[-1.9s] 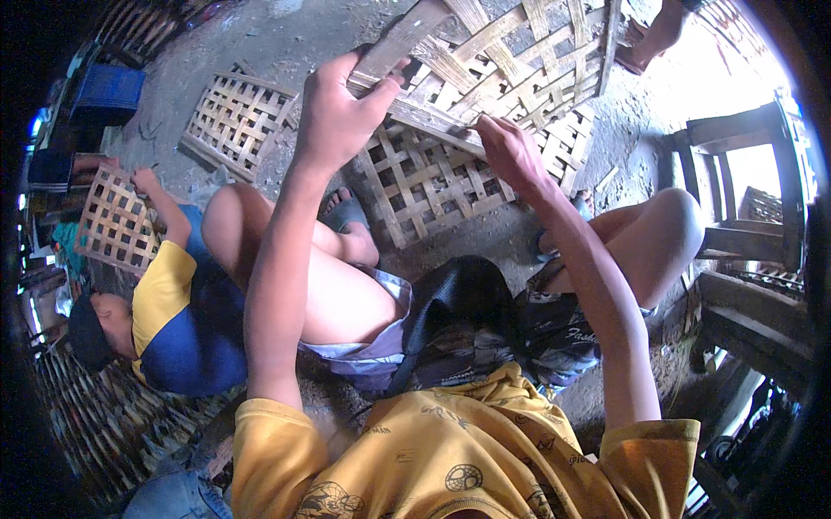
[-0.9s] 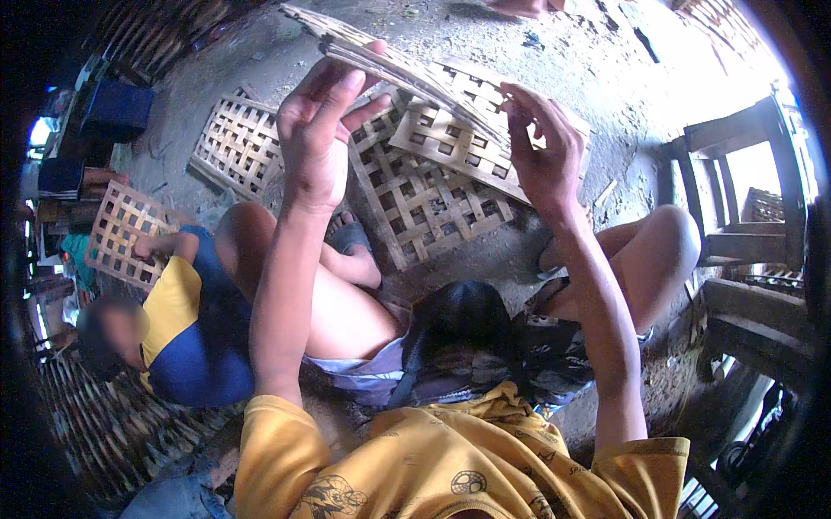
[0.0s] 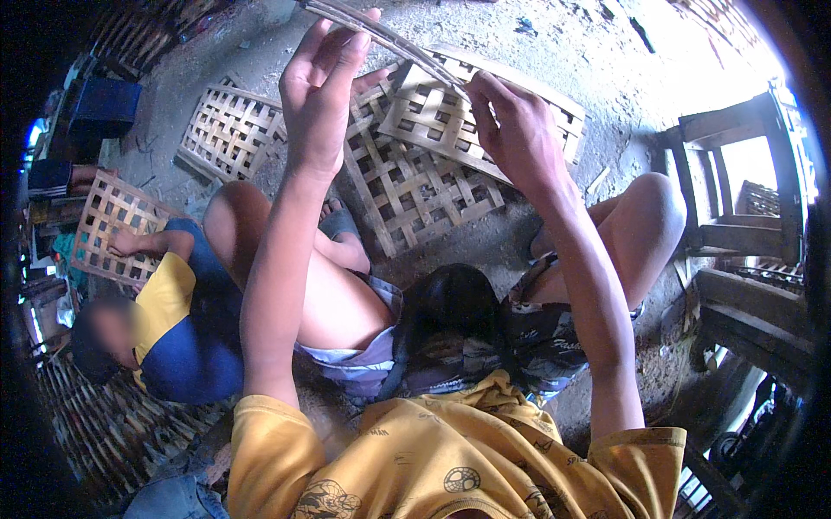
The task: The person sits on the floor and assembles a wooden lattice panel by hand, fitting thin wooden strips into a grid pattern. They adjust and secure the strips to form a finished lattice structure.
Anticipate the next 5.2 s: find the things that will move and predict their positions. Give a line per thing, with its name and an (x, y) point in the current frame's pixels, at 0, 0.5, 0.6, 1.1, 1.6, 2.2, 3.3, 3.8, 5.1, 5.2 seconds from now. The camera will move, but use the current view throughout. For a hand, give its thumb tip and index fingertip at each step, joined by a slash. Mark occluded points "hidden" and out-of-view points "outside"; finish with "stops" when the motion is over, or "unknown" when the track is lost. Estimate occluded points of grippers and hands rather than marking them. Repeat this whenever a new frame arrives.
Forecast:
woven bamboo lattice panel: (390, 42) (378, 44) (380, 50) (379, 59) (307, 44) (391, 137) (445, 190) (454, 199) stops
left hand: (356, 38)/(356, 10) (313, 33)/(316, 11) (285, 34)/(292, 15) (316, 46)/(298, 30) (227, 34)/(196, 20) (373, 102)/(320, 79) (421, 161)/(393, 140) (432, 166)/(412, 151) (427, 168)/(419, 155) (430, 178)/(419, 147)
right hand: (479, 98)/(474, 89) (484, 96)/(478, 87) (512, 103)/(506, 94) (468, 105)/(479, 80) (461, 99)/(465, 90) (455, 181)/(459, 161) (471, 163)/(464, 156) (471, 162)/(464, 159) (472, 173)/(467, 168) (462, 177)/(456, 171)

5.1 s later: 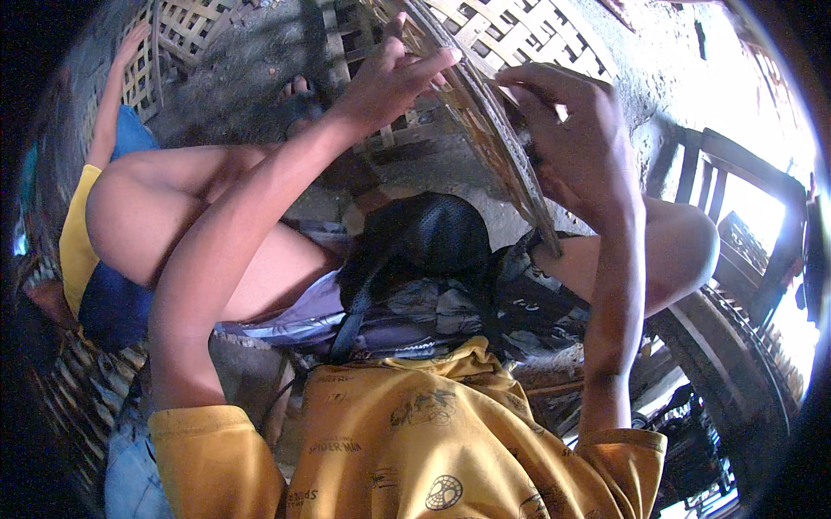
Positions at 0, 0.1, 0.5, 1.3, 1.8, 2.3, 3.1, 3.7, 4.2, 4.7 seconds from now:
woven bamboo lattice panel: (478, 114) (481, 114) (475, 114) (475, 114) (478, 109) (474, 102) (469, 106) (463, 92) (483, 97) (476, 97)
left hand: (451, 63)/(435, 43) (455, 77)/(440, 34) (462, 71)/(460, 44) (443, 57)/(428, 59) (452, 51)/(444, 51) (505, 158)/(488, 140) (509, 141)/(501, 151) (502, 111)/(506, 135) (480, 66)/(489, 98) (475, 38)/(468, 44)
right hand: (521, 92)/(511, 82) (505, 91)/(495, 79) (504, 95)/(497, 83) (542, 154)/(534, 143) (561, 145)/(552, 139) (560, 149)/(552, 136) (542, 178)/(533, 166) (545, 180)/(541, 166) (546, 163)/(535, 144) (548, 177)/(537, 158)

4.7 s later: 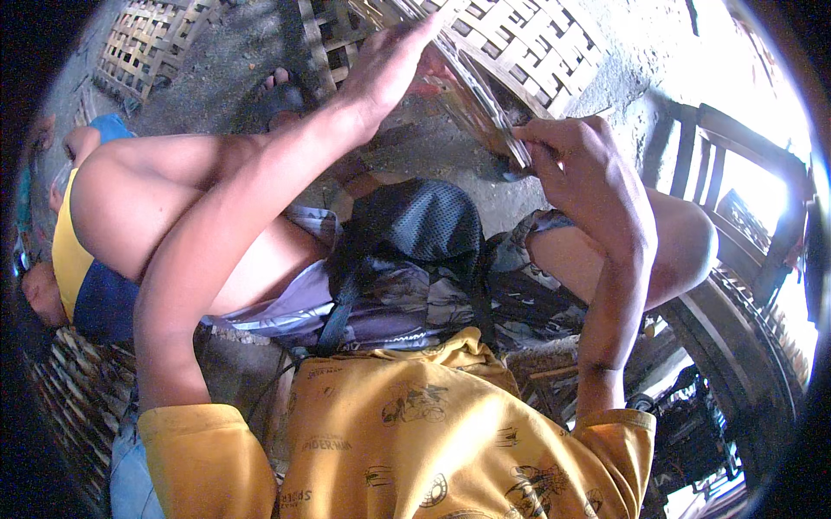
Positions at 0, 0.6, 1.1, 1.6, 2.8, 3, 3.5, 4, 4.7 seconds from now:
left hand: (445, 12)/(442, 21) (426, 4)/(441, 32) (427, 2)/(438, 24) (422, 4)/(436, 33) (421, 7)/(435, 35) (426, 7)/(437, 36) (430, 6)/(441, 31) (445, 20)/(442, 46) (421, 2)/(429, 30)
right hand: (533, 151)/(521, 132) (530, 112)/(515, 95) (510, 105)/(496, 91) (525, 100)/(507, 87) (531, 120)/(517, 110) (519, 122)/(507, 112) (513, 116)/(505, 108) (519, 136)/(511, 124) (525, 121)/(513, 113)

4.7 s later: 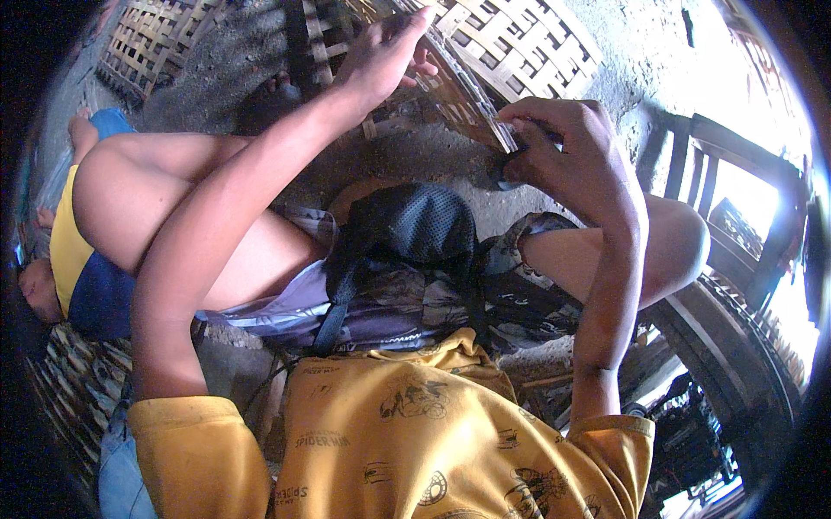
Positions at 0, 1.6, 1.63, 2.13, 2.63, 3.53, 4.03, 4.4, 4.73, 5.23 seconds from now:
woven bamboo lattice panel: (449, 71) (450, 73) (451, 71) (450, 70) (449, 63) (455, 84) (458, 87) stops
left hand: (424, 10)/(430, 37) (425, 15)/(433, 40) (426, 14)/(434, 39) (426, 7)/(429, 35) (422, 4)/(428, 34) (452, 38)/(439, 64) (458, 36)/(445, 61) (454, 28)/(442, 65) (460, 33)/(447, 61) (459, 33)/(443, 59)
right hand: (522, 127)/(510, 119) (499, 117)/(494, 110) (498, 114)/(491, 107) (539, 142)/(531, 138) (515, 105)/(505, 95) (550, 129)/(540, 128) (531, 137)/(521, 133) (525, 140)/(521, 130) (524, 144)/(530, 135) (556, 136)/(555, 108)

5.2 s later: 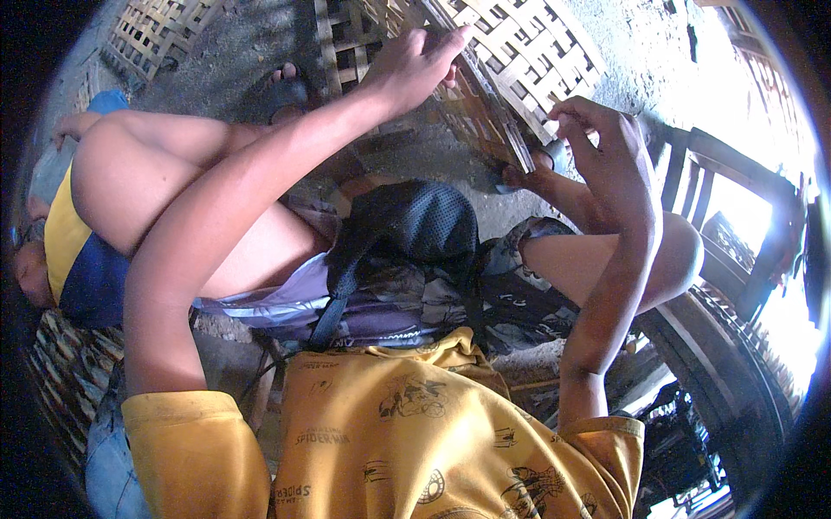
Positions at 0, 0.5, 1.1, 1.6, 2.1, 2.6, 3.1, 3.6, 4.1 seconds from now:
right hand: (560, 142)/(561, 115) (563, 143)/(559, 130) (545, 127)/(532, 117) (545, 120)/(533, 116) (559, 134)/(549, 132) (547, 117)/(536, 115) (534, 115)/(527, 113) (537, 112)/(527, 110) (530, 104)/(520, 97)

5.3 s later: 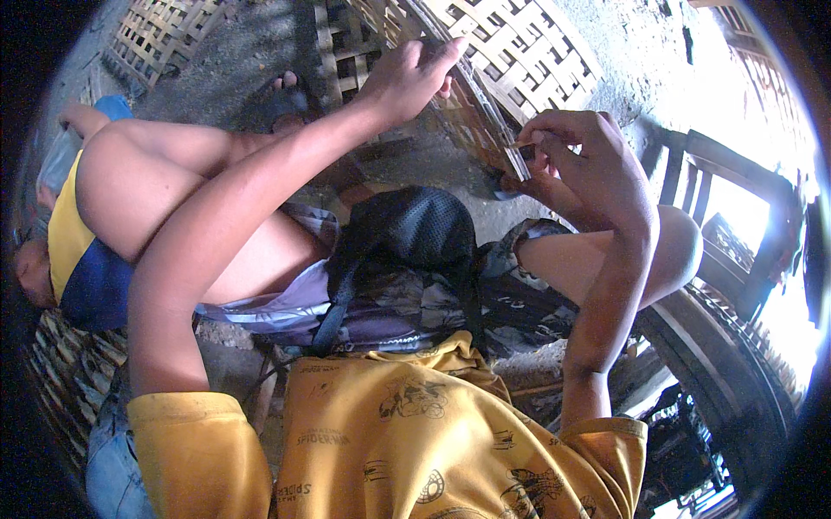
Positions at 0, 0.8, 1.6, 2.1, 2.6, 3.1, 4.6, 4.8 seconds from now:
left hand: (464, 51)/(456, 67) (441, 75)/(472, 46) (471, 75)/(465, 76) (449, 91)/(487, 61) (472, 56)/(450, 89) (472, 53)/(462, 73) (472, 56)/(452, 81) (475, 56)/(455, 80)
right hand: (539, 134)/(531, 128) (511, 94)/(503, 85) (539, 108)/(528, 102) (523, 117)/(512, 106) (508, 135)/(500, 107) (519, 131)/(520, 110) (491, 109)/(485, 92) (492, 102)/(492, 90)

